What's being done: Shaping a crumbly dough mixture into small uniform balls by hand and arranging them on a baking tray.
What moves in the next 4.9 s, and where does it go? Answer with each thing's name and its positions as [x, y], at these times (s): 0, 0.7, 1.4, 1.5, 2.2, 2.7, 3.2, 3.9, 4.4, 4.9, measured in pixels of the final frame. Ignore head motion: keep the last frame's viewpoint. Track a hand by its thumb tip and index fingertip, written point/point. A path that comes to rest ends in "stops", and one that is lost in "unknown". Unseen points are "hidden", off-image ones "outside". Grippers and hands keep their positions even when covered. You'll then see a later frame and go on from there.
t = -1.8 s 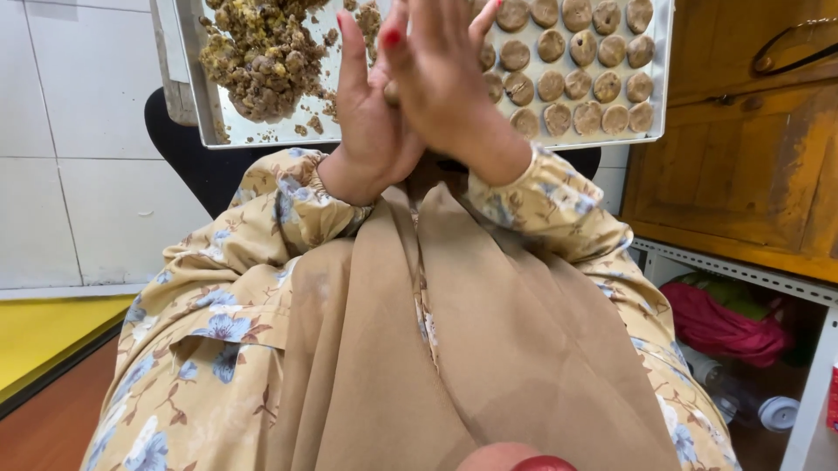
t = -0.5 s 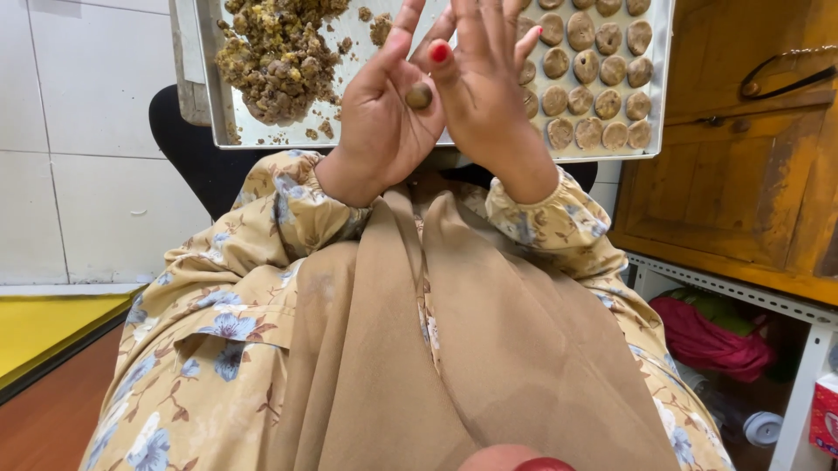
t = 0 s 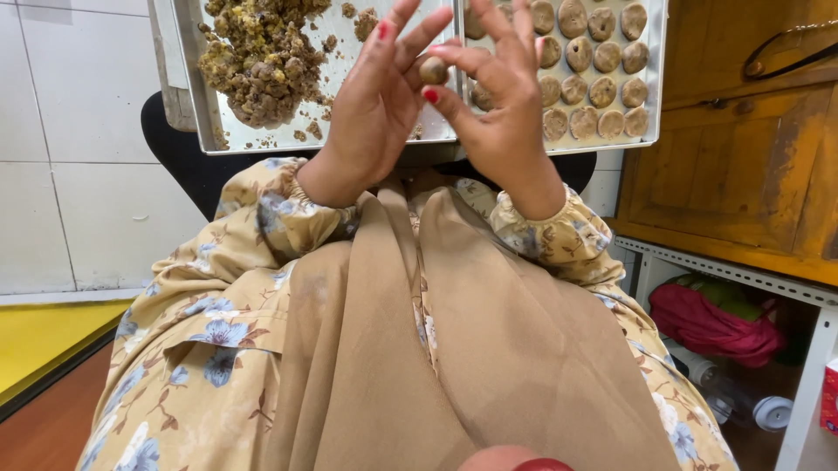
small brown dough ball: [433, 71] [443, 77] [430, 86] [426, 85] [438, 90] [443, 98] [447, 87] stops
left hand: [390, 32]/outside [438, 93]/[445, 45] [437, 100]/[434, 64] [436, 97]/[435, 65] [432, 88]/[428, 80] [440, 103]/[433, 84] [437, 95]/[429, 76] [441, 100]/[444, 75] [429, 88]/[431, 71] [429, 88]/[436, 72]
right hand: [424, 86]/[431, 54] [439, 92]/[449, 53] [433, 103]/[438, 68] [430, 109]/[439, 67] [451, 93]/[444, 67] [451, 94]/[447, 81] [444, 102]/[444, 86] [450, 96]/[445, 82] [447, 102]/[447, 69] [455, 101]/[457, 79]

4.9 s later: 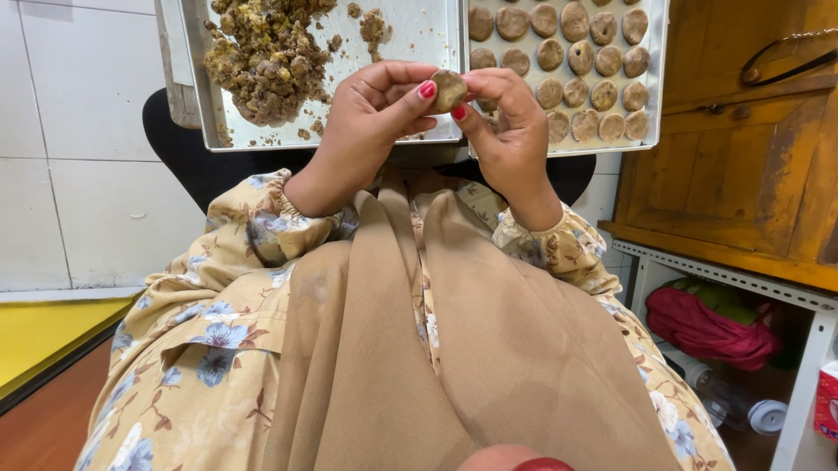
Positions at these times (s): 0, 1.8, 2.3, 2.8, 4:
heap of crumbly dough mixture: [267, 60] [267, 60] [267, 60] [267, 60] [271, 30]
left hand: [429, 92]/[436, 76] [347, 87]/[345, 63] [349, 89]/[347, 63] [389, 151]/[393, 101] [389, 153]/[389, 149]

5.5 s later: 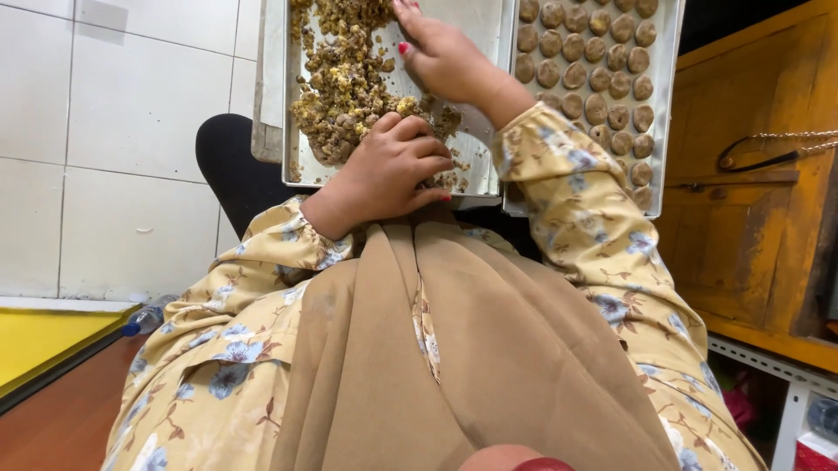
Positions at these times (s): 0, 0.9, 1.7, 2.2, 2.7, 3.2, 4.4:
small brown dough ball: hidden hidden hidden [434, 140] [448, 128] [446, 147] hidden
heap of crumbly dough mixture: [347, 85] [334, 96] [393, 127] stops
left hand: [454, 197]/[452, 168] [431, 144]/[431, 132] [393, 131]/[424, 103] [397, 131]/[424, 110] [442, 151]/[433, 124] [427, 150]/[430, 138] [433, 70]/[450, 43]
right hand: [401, 45]/[396, 3] [434, 133]/[422, 106] [433, 141]/[421, 125] [446, 149]/[433, 142] [445, 144]/[452, 119] [437, 152]/[435, 130] [460, 136]/[449, 84]

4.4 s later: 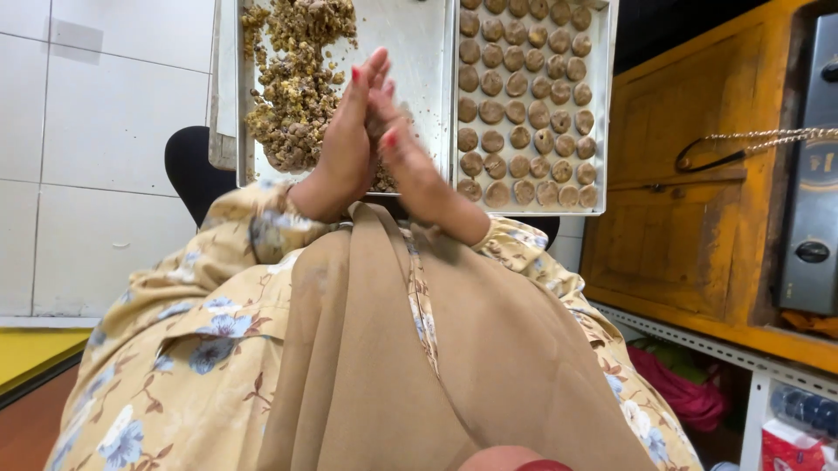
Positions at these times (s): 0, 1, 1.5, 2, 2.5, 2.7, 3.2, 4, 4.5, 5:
small brown dough ball: hidden hidden hidden hidden [404, 126] [427, 144] [432, 169] [434, 155] stops
left hand: [362, 79]/[384, 55] [366, 81]/[398, 49] [334, 71]/[383, 37] [419, 108]/[438, 87] [405, 141]/[414, 110] [431, 159]/[434, 134] [432, 168]/[431, 163] [430, 167]/[430, 139] [431, 157]/[436, 149] [430, 158]/[433, 137]
right hand: [388, 136]/[381, 92] [414, 84]/[429, 21] [385, 123]/[393, 55] [415, 95]/[446, 22] [449, 149]/[451, 120] [431, 167]/[443, 136] [426, 176]/[434, 156] [443, 166]/[437, 149] [434, 165]/[437, 148] [436, 163]/[441, 140]

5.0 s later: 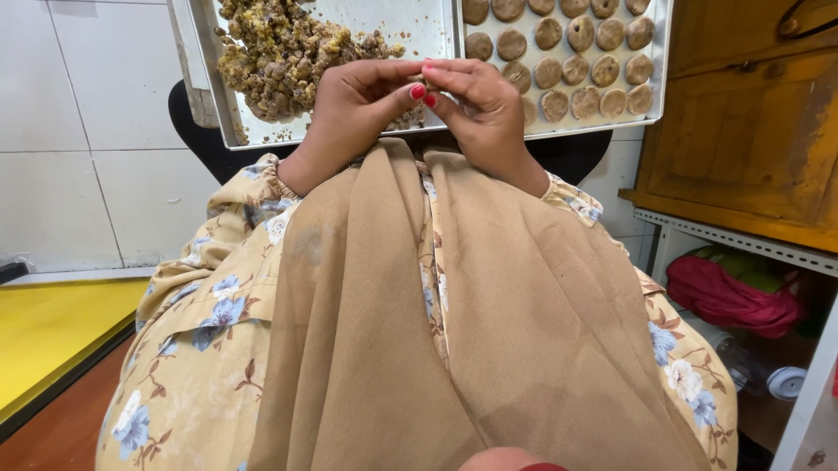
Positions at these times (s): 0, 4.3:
small brown dough ball: [427, 85] [384, 68]
left hand: [421, 92]/[422, 64] outside
right hand: [427, 98]/[429, 68] [388, 23]/outside

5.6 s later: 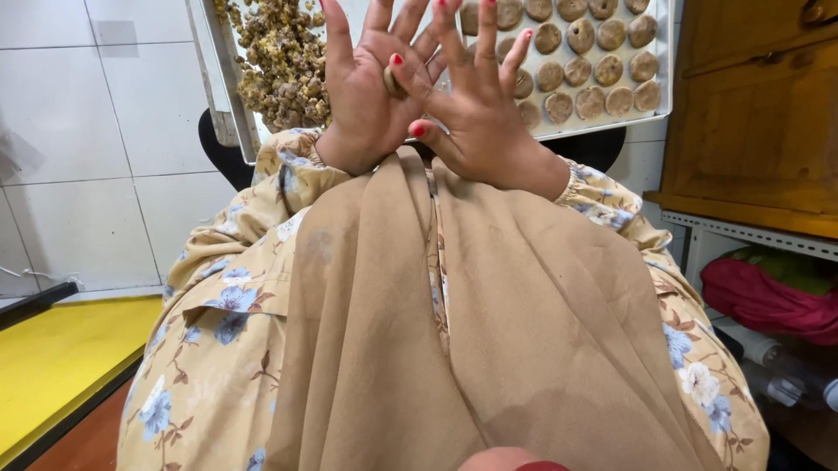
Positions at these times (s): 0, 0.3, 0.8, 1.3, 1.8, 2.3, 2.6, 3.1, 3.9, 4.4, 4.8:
small brown dough ball: [393, 80] [404, 88] [445, 77] [448, 74] [457, 83] [450, 85] [442, 80] [439, 84] [444, 82] stops
left hand: [324, 8]/outside [328, 7]/outside [446, 86]/[442, 69] [451, 97]/[449, 65] [451, 96]/[458, 78] [448, 95]/[449, 80] [444, 90]/[443, 80] [443, 90]/[443, 80] [433, 81]/[443, 75] [445, 86]/[451, 59] [450, 101]/[446, 75]
right hand: [411, 130]/[390, 61] [413, 104]/[411, 42] [445, 87]/[447, 74] [455, 84]/[452, 65] [453, 91]/[451, 77] [464, 88]/[467, 56] [454, 101]/[449, 67] [444, 107]/[457, 45] [448, 100]/[455, 57] [456, 92]/[466, 49] [451, 97]/[463, 58]

